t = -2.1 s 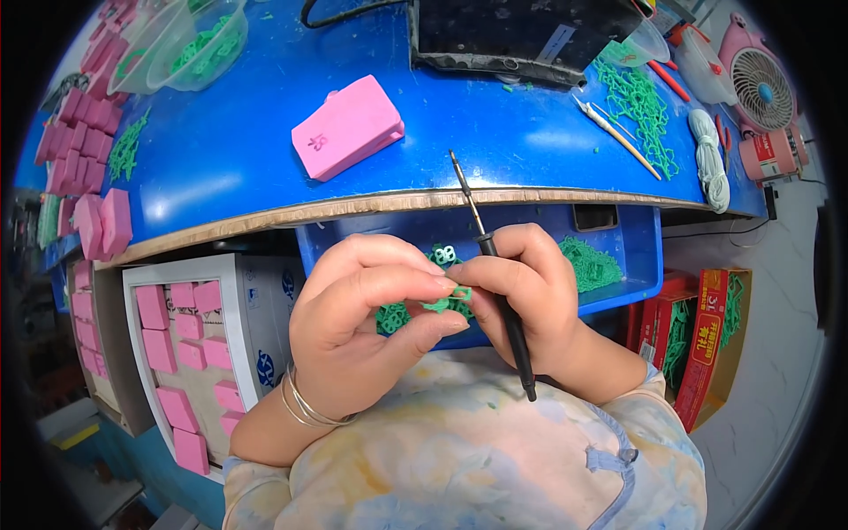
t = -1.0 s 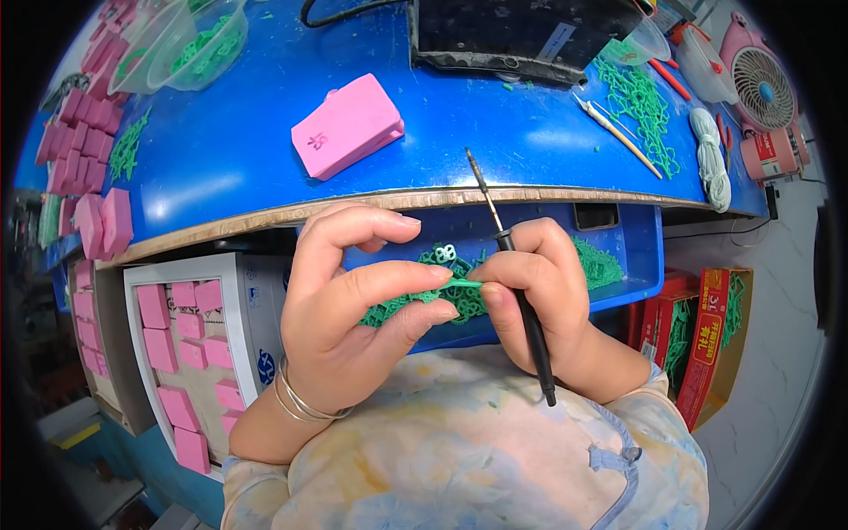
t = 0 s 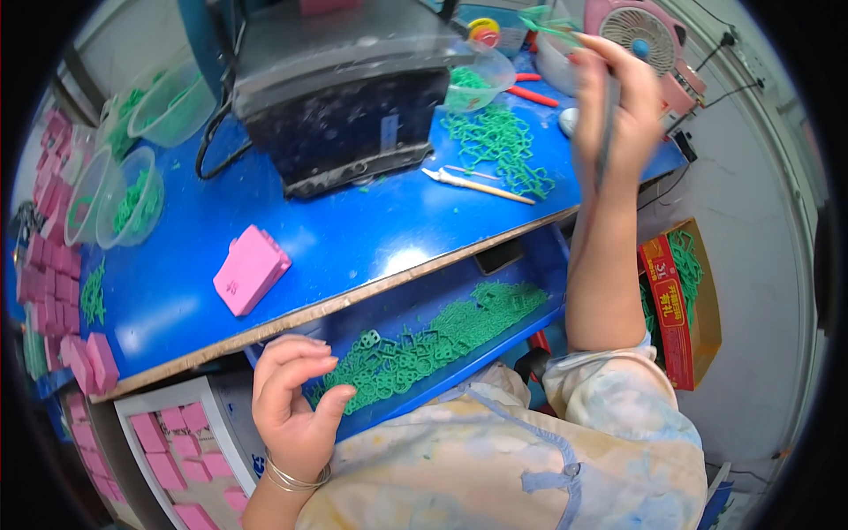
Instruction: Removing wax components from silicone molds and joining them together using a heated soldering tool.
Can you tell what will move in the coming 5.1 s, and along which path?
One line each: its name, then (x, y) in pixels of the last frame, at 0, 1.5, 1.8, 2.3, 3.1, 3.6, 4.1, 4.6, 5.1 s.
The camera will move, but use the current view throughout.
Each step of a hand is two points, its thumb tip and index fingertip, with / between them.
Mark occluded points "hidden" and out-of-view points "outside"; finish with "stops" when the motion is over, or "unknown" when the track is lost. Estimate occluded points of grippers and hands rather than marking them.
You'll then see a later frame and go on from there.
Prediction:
black soldering iron: (607, 119) (625, 145) (628, 147) (634, 152) stops
small pink silicone mold: (252, 269) (252, 269) (278, 277) (257, 355) (325, 377) (352, 363) (363, 377) (345, 380) (359, 386)
left hand: (361, 392)/(327, 364) (254, 314)/(220, 280) (293, 304)/(253, 261) (183, 319)/(250, 305) (245, 337)/(352, 341) (335, 369)/(310, 339) (334, 372)/(312, 338) (348, 374)/(330, 322) (358, 384)/(319, 310)
right hand: (580, 55)/(586, 46) (635, 155)/(640, 144) (619, 154)/(622, 140) (316, 417)/(329, 372) (337, 367)/(327, 334) (359, 363)/(352, 343) (370, 376)/(370, 349) (369, 367)/(351, 332) (363, 346)/(353, 337)

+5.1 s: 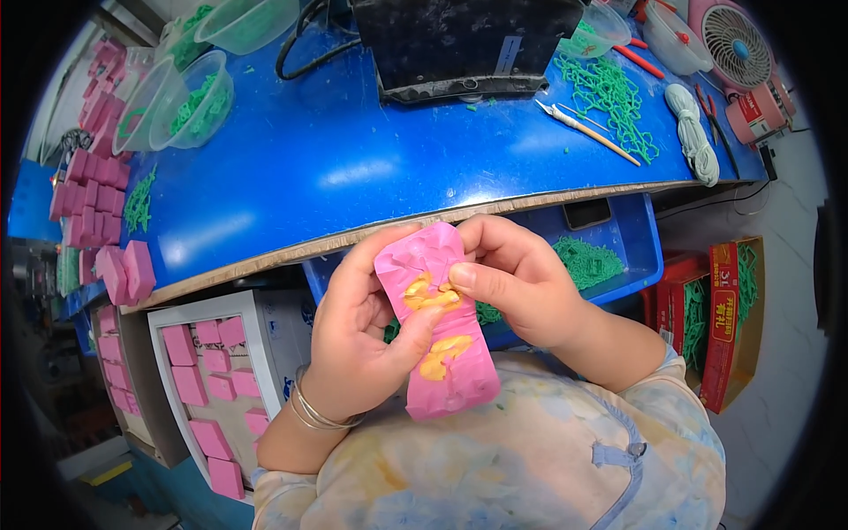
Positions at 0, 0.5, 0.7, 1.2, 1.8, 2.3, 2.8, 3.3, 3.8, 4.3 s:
small pink silicone mold: (437, 319) (430, 301) (429, 295) (430, 290) (431, 286) (459, 304) (237, 217) (359, 207) (396, 247) (395, 255)
small pink silicone mold: outside outside outside outside outside outside outside (352, 18) (256, 165) (256, 165)
clear plastic plate: outside outside outside outside outside outside outside (414, 286) (418, 260) (430, 276)
left hand: (436, 318)/(409, 225) (421, 294)/(363, 202) (417, 290)/(387, 216) (408, 283)/(420, 230) (414, 319)/(430, 248) (466, 333)/(449, 229) (216, 221)/(244, 170) (390, 262)/(329, 152) (408, 300)/(366, 247) (439, 325)/(382, 270)
right hand: (453, 274)/(440, 263) (448, 282)/(439, 263) (449, 283)/(434, 262) (447, 284)/(439, 267) (454, 306)/(453, 258) (466, 188)/(394, 252) (625, 79)/(531, 85) (507, 346)/(420, 295) (477, 355)/(418, 297) (477, 368)/(422, 332)

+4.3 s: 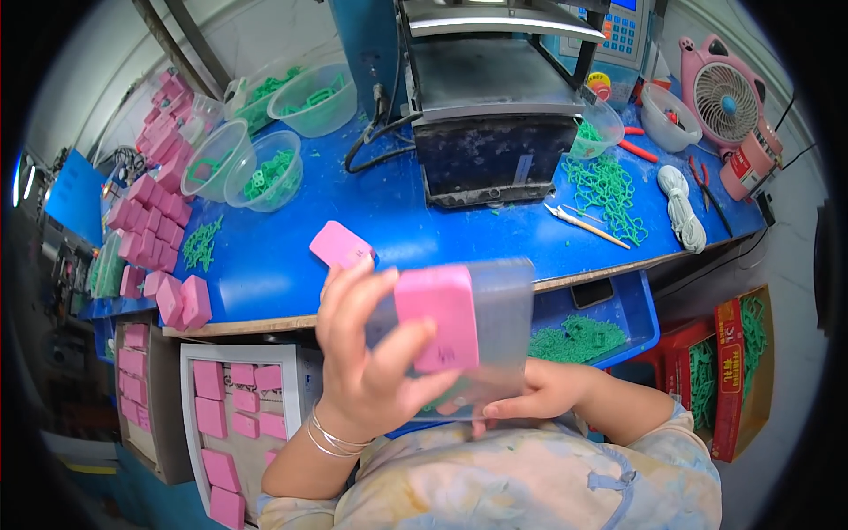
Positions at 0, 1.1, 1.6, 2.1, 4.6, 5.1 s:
small pink silicone mold: (437, 318) (534, 95) (485, 45) hidden hidden hidden
small pink silicone mold: (341, 246) (344, 249) (343, 250) (345, 249) (251, 452) (249, 454)
clear plastic plate: (457, 341) (538, 200) (498, 89) (498, 98) stops
left hand: (463, 372)/(431, 325) (365, 268)/(323, 240) (361, 268)/(319, 239) (357, 267)/(322, 241) (261, 430)/(228, 415) (227, 389)/(204, 383)
right hand: (490, 414)/(448, 384) (671, 215)/(574, 170) (597, 97)/(557, 107) (578, 93)/(547, 137) unknown

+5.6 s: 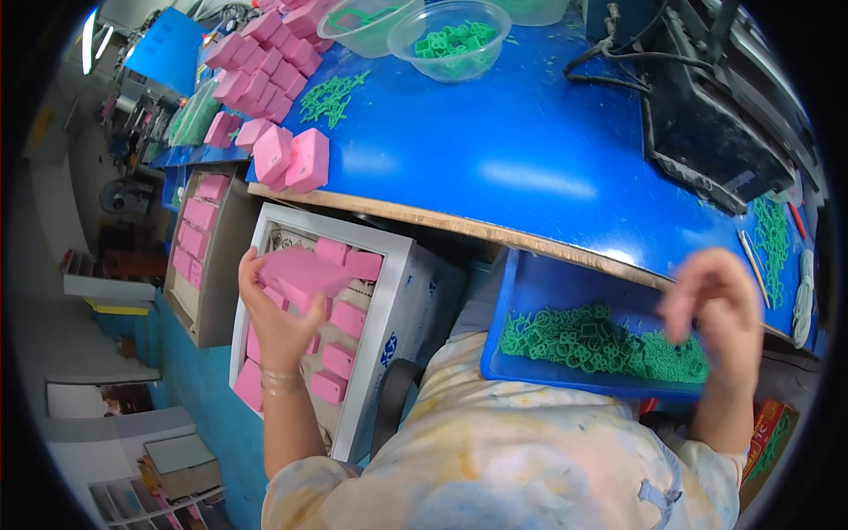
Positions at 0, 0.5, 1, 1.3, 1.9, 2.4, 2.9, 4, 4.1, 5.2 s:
large pink silicone mold: (302, 278) (664, 294) (673, 266) (662, 220) (703, 273) (686, 267) (676, 279) (661, 277) (663, 279) (673, 369)
green wax frame: hidden hidden hidden (672, 232) (671, 248) (669, 262) (649, 261) outside outside hidden
left hand: (318, 295)/(265, 260) (628, 401)/(628, 219) (650, 335)/(626, 215) (569, 227)/(608, 197) (631, 321)/(682, 297) (646, 310)/(657, 289) (633, 307)/(624, 302) (325, 9)/(343, 23) outside/(338, 15) (609, 378)/(629, 324)
right hand: (710, 306)/(685, 275) (660, 338)/(658, 176) (668, 267)/(674, 170) (707, 234)/(664, 173) (684, 255)/(683, 195) (711, 261)/(652, 239) (700, 281)/(640, 253) (707, 226)/(655, 218) (702, 231)/(648, 221) (623, 365)/(667, 337)

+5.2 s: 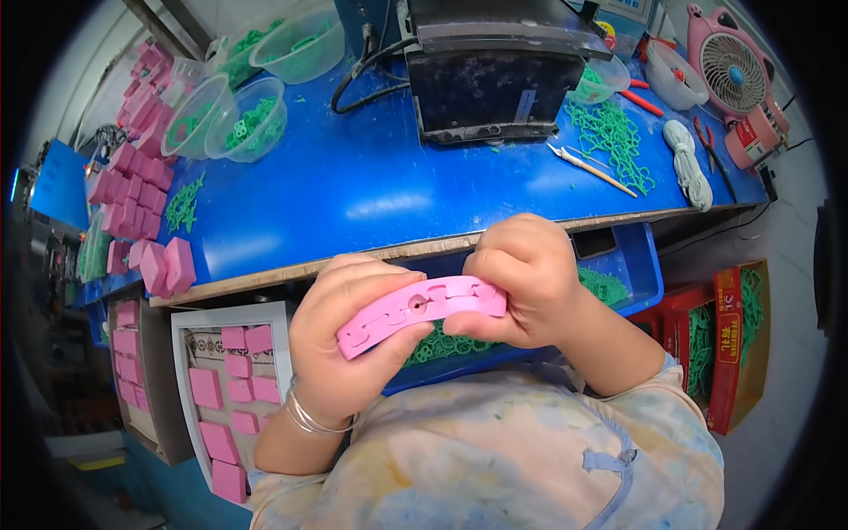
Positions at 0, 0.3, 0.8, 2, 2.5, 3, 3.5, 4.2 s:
small pink silicone mold: hidden hidden hidden outside (444, 170) (370, 177) (306, 187) (306, 187)
clear plastic plate: (506, 26) (506, 26) (506, 26) (496, 17) (492, 251) (435, 289) (487, 269) (473, 267)
large pink silicone mold: (421, 307) (435, 349) (434, 296) (289, 235) (358, 189) (297, 172) (453, 284) (465, 228)
left hand: (435, 345)/(417, 290) (431, 387)/(442, 324) (444, 342)/(426, 272) (356, 329)/(324, 187) (427, 273)/(280, 131) (339, 225)/(264, 147) (449, 319)/(487, 299) (467, 301)/(459, 203)
right hand: (439, 328)/(481, 283) (494, 384)/(499, 336) (467, 324)/(470, 268) (578, 30)/(524, 58) (556, 308)/(489, 243) (497, 341)/(444, 289) (501, 349)/(482, 349) (514, 346)/(479, 307)

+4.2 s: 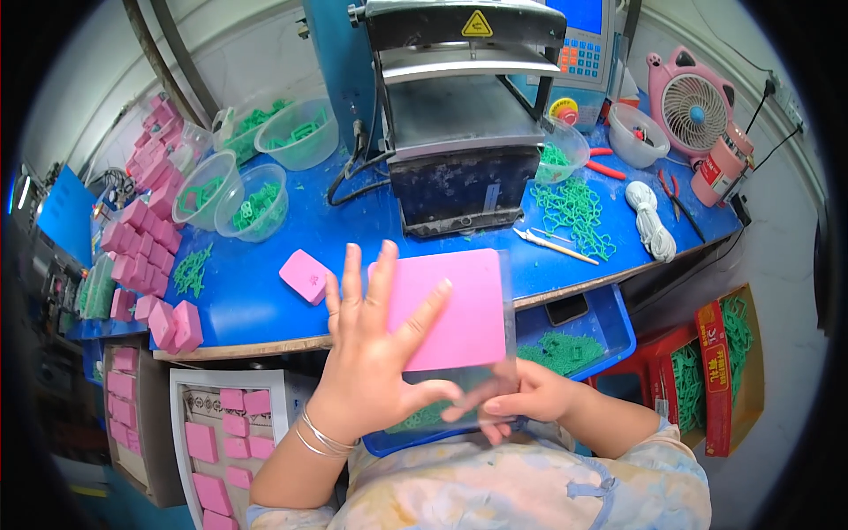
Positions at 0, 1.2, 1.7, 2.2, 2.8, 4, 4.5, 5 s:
small pink silicone mold: (306, 276) (140, 386) (237, 505) stops
clear plastic plate: (448, 342) hidden hidden hidden hidden (467, 130) stops
large pink silicone mold: (201, 441) (201, 441) (201, 441) (198, 437) (197, 439) (419, 307) (405, 287) (409, 305)
green wax frame: hidden hidden hidden hidden hidden (423, 305) (423, 287) (422, 306)
left hand: (441, 370)/(432, 291) (175, 373)/(114, 374) (257, 509)/(223, 496) (223, 450)/(195, 444) (212, 446)/(180, 441) (394, 343)/(396, 295) (374, 329)/(392, 310) (429, 357)/(414, 346)
right hand: (488, 406)/(456, 375) (581, 124)/(555, 129) unknown

